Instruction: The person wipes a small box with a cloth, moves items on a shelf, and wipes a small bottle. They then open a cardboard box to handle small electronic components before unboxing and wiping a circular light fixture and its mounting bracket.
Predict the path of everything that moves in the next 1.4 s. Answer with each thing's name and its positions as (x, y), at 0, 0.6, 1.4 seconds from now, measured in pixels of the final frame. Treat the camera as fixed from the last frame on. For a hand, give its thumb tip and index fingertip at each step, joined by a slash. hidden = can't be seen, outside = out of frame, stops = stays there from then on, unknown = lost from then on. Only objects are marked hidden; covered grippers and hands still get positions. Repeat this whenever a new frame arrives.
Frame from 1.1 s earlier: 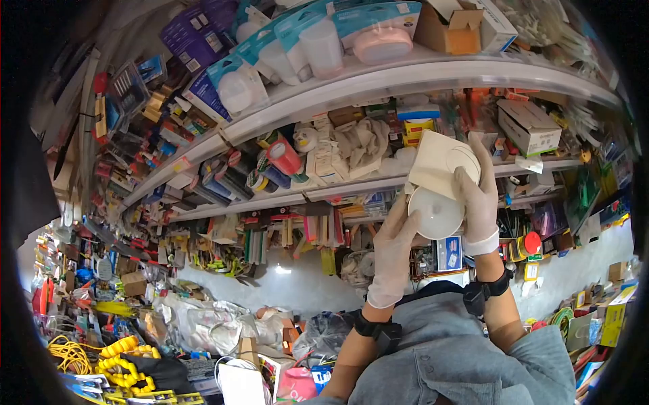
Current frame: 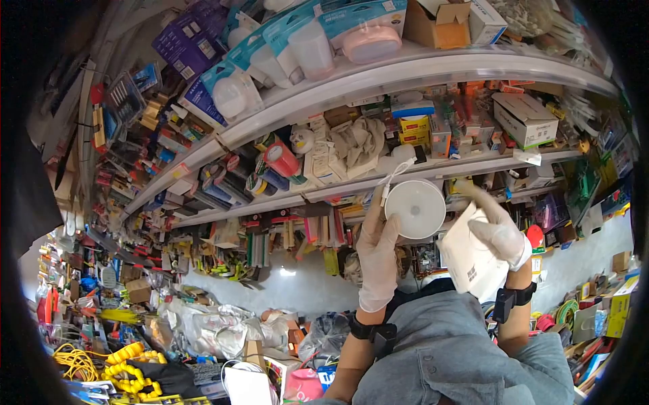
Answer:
small white cardboard box: (473, 253) (461, 279) (463, 253)
round white light fixture: (415, 209) (434, 216) (455, 204)
small white cable bundle: (400, 170) (424, 187) (389, 224)
left hand: (397, 219)/(381, 191) (416, 227)/(403, 193) (365, 215)/(376, 207)
right hand: (471, 224)/(463, 187) (449, 230)/(443, 222) (469, 220)/(469, 190)

